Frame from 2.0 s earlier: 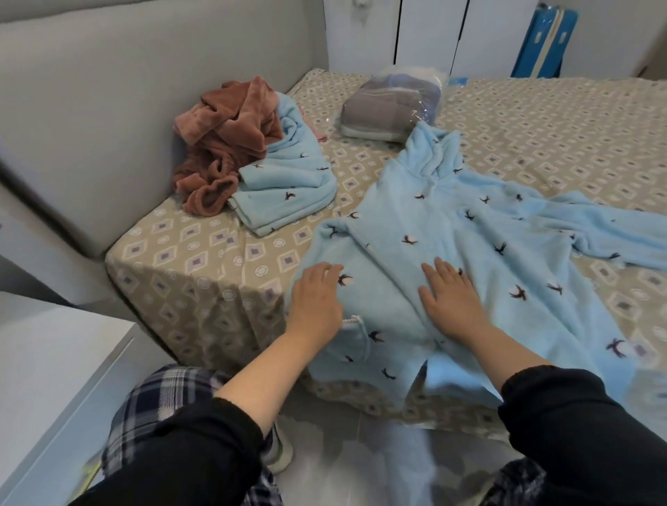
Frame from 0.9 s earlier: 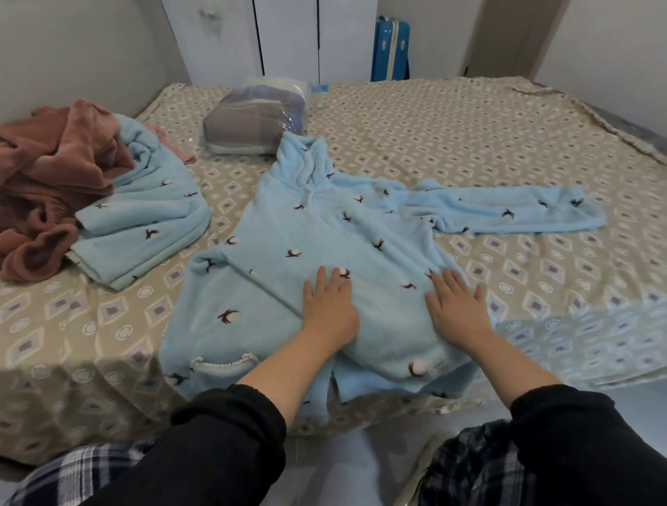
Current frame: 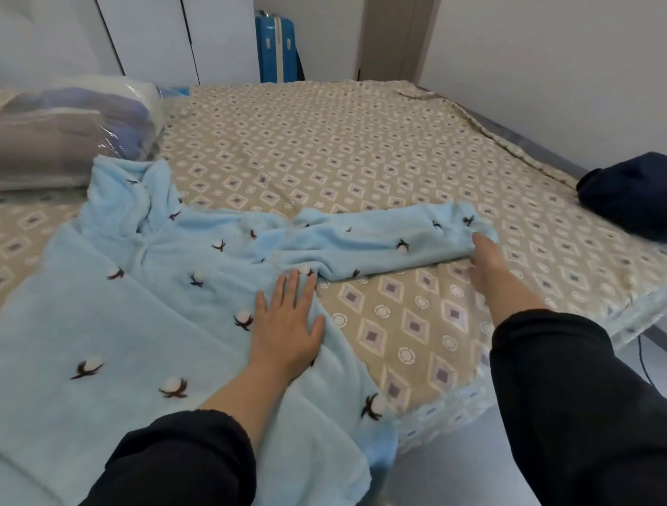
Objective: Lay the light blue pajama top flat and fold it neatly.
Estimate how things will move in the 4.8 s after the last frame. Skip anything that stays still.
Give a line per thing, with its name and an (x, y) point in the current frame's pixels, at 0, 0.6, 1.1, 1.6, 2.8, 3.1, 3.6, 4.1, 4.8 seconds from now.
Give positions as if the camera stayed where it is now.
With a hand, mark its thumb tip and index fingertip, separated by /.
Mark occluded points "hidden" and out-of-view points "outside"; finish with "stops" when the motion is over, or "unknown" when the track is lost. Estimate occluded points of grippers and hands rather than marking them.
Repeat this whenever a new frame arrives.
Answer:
light blue pajama top: (167, 339) (174, 330) (142, 358) (144, 403) (135, 425) (136, 418) (154, 382) (154, 371) (142, 366)
left hand: (319, 312)/(308, 271) (318, 312)/(305, 270) (280, 339)/(279, 295) (1, 401)/(67, 388) outside outside (143, 402)/(141, 356) (139, 411)/(140, 359) (160, 421)/(143, 357)
right hand: (470, 235)/(464, 234) (459, 228)/(474, 227) (396, 218)/(389, 198) (231, 398)/(241, 348) (254, 384)/(286, 343) (250, 384)/(278, 345) (250, 394)/(271, 355) (278, 308)/(286, 285) (213, 327)/(205, 296)

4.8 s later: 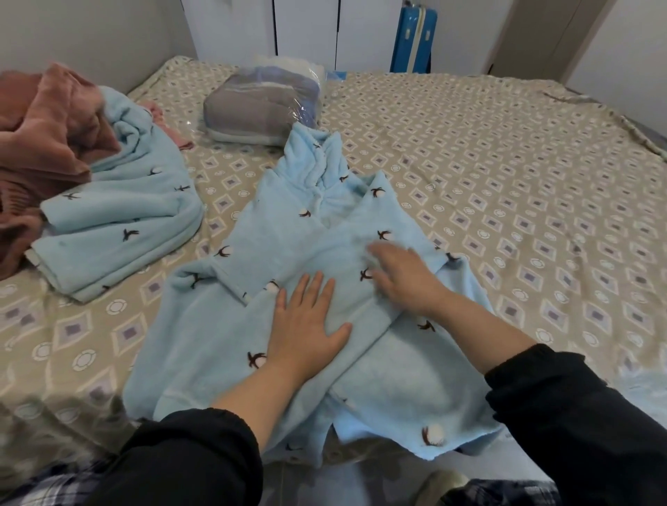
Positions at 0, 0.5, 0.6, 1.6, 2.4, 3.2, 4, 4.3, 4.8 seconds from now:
light blue pajama top: (328, 282) (326, 291) (320, 296) (312, 315) (310, 331) (321, 325) (325, 302) (327, 292) (329, 293)
left hand: (346, 320)/(330, 275) (341, 321)/(327, 296) (337, 336)/(322, 326) (315, 362)/(292, 344) (221, 328)/(217, 332) (248, 363)/(236, 356) (347, 299)/(347, 265) (342, 306)/(337, 265) (337, 295)/(339, 268)
right hand: (379, 267)/(373, 243) (389, 301)/(370, 286) (383, 310)/(367, 295) (352, 302)/(346, 303) (344, 286)/(348, 291) (383, 346)/(367, 350) (416, 328)/(402, 303) (444, 284)/(433, 259) (484, 270)/(473, 275)

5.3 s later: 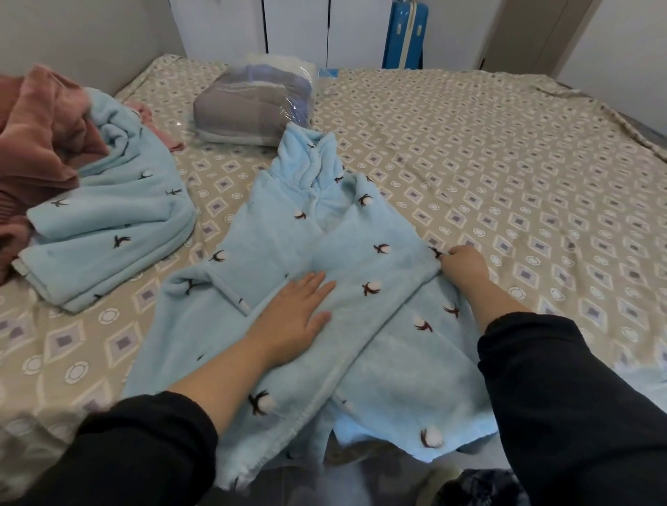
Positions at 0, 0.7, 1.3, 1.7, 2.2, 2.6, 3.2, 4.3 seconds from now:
light blue pajama top: (323, 292) (318, 297) (322, 283) (326, 276) (323, 270) (322, 265) (319, 327) (332, 329)
left hand: (323, 301)/(330, 275) (330, 308)/(318, 267) (297, 222)/(287, 203) (283, 194)/(274, 173) (285, 174)/(277, 172) (281, 163)/(273, 163) (244, 254)/(253, 251) (211, 242)/(220, 234)
right hand: (448, 263)/(448, 268) (345, 263)/(346, 241) (351, 217)/(360, 197) (348, 194)/(361, 177) (337, 181)/(346, 184) (341, 174)/(348, 171) (381, 255)/(370, 240) (412, 241)/(419, 257)

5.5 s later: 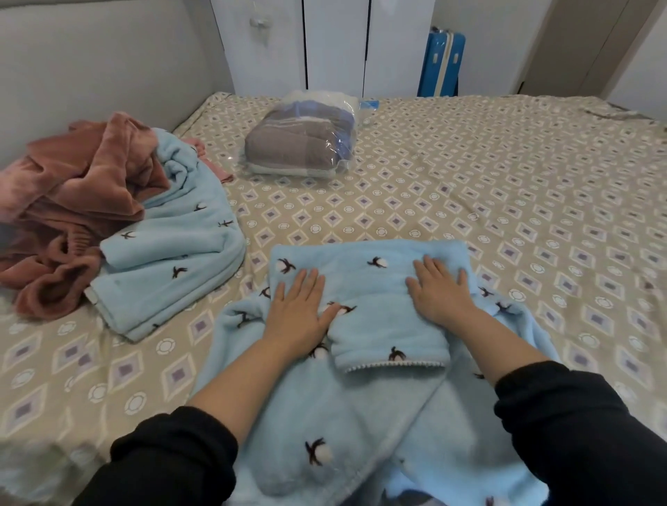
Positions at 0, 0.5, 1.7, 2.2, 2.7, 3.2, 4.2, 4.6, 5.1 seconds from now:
light blue pajama top: (375, 360) (377, 370) (379, 358) (380, 363) (391, 312) (385, 284) (395, 372) (393, 366) (379, 352)
left hand: (333, 300)/(320, 270) (241, 325)/(219, 293) (321, 268)/(338, 230) (303, 274)/(302, 260) (300, 142)/(304, 130) (305, 155)/(313, 149) (265, 407)/(280, 391) (362, 317)/(357, 286) (363, 334)/(355, 294)
right hand: (409, 274)/(419, 256) (383, 315)/(395, 284) (415, 257)/(398, 222) (429, 272)/(431, 257) (484, 143)/(481, 134) (459, 162)/(455, 154) (515, 398)/(502, 385) (464, 335)/(457, 328) (513, 276)/(521, 271)

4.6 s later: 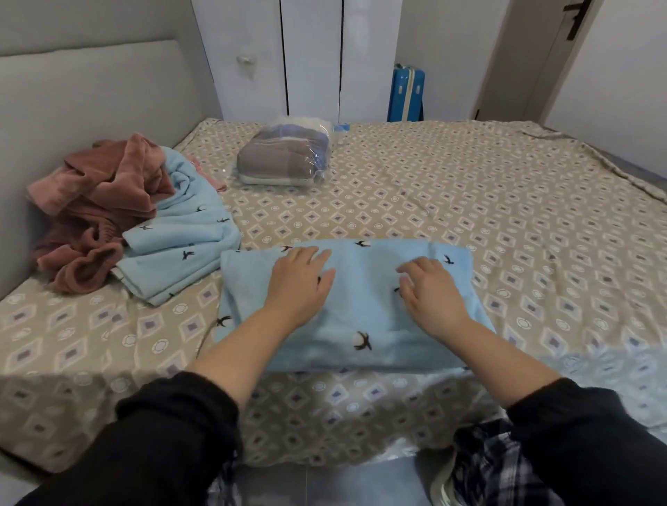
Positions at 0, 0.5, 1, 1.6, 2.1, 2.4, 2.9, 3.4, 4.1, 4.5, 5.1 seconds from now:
light blue pajama top: (354, 305) (348, 310) (347, 315) (350, 312) (349, 313) (358, 311) (365, 312) (364, 310) (348, 320) (356, 233) (349, 302)
left hand: (330, 269)/(327, 252) (335, 292)/(328, 264) (332, 293)/(327, 267) (324, 293)/(317, 267) (320, 290)/(318, 265) (255, 274)/(265, 267) (248, 257)/(239, 269) (258, 245)/(255, 217) (299, 279)/(305, 279) (302, 196)/(303, 183) (304, 311)/(297, 312)
right hand: (400, 277)/(398, 276) (445, 248)/(454, 246) (447, 252)/(458, 273) (387, 277)/(392, 258) (354, 277)/(357, 259) (352, 278)/(357, 258) (355, 280)/(359, 260) (352, 278)/(357, 258) (389, 275)/(382, 278) (400, 197)/(393, 179) (415, 317)/(408, 307)

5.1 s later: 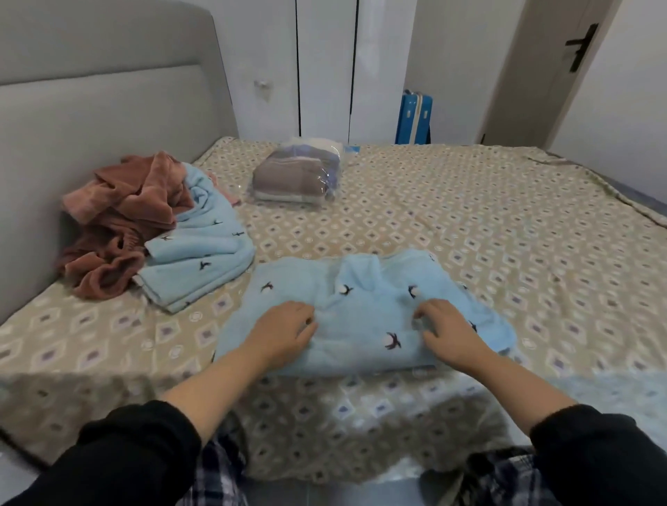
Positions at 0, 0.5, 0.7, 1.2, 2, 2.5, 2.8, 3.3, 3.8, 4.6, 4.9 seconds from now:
light blue pajama top: (360, 315) (354, 322) (351, 323) (355, 321) (350, 321) (353, 316) (362, 316) (364, 311) (363, 310) (354, 299) (403, 305)
left hand: (317, 323)/(309, 324) (306, 269)/(308, 255) (289, 257)/(284, 261) (311, 250)/(313, 235) (353, 282)/(352, 263) (350, 284)/(346, 263) (322, 287)/(323, 267) (250, 307)/(222, 305) (262, 305)/(267, 312) (318, 208)/(321, 227) (419, 303)/(417, 308)
right hand: (423, 332)/(416, 323) (404, 259)/(398, 250) (413, 255)/(420, 269) (425, 251)/(436, 268) (458, 258)/(464, 278) (397, 241)/(406, 228) (377, 280)/(381, 266) (380, 278)/(384, 264) (379, 277)/(376, 284) (420, 248)/(399, 255) (481, 268)/(442, 288)

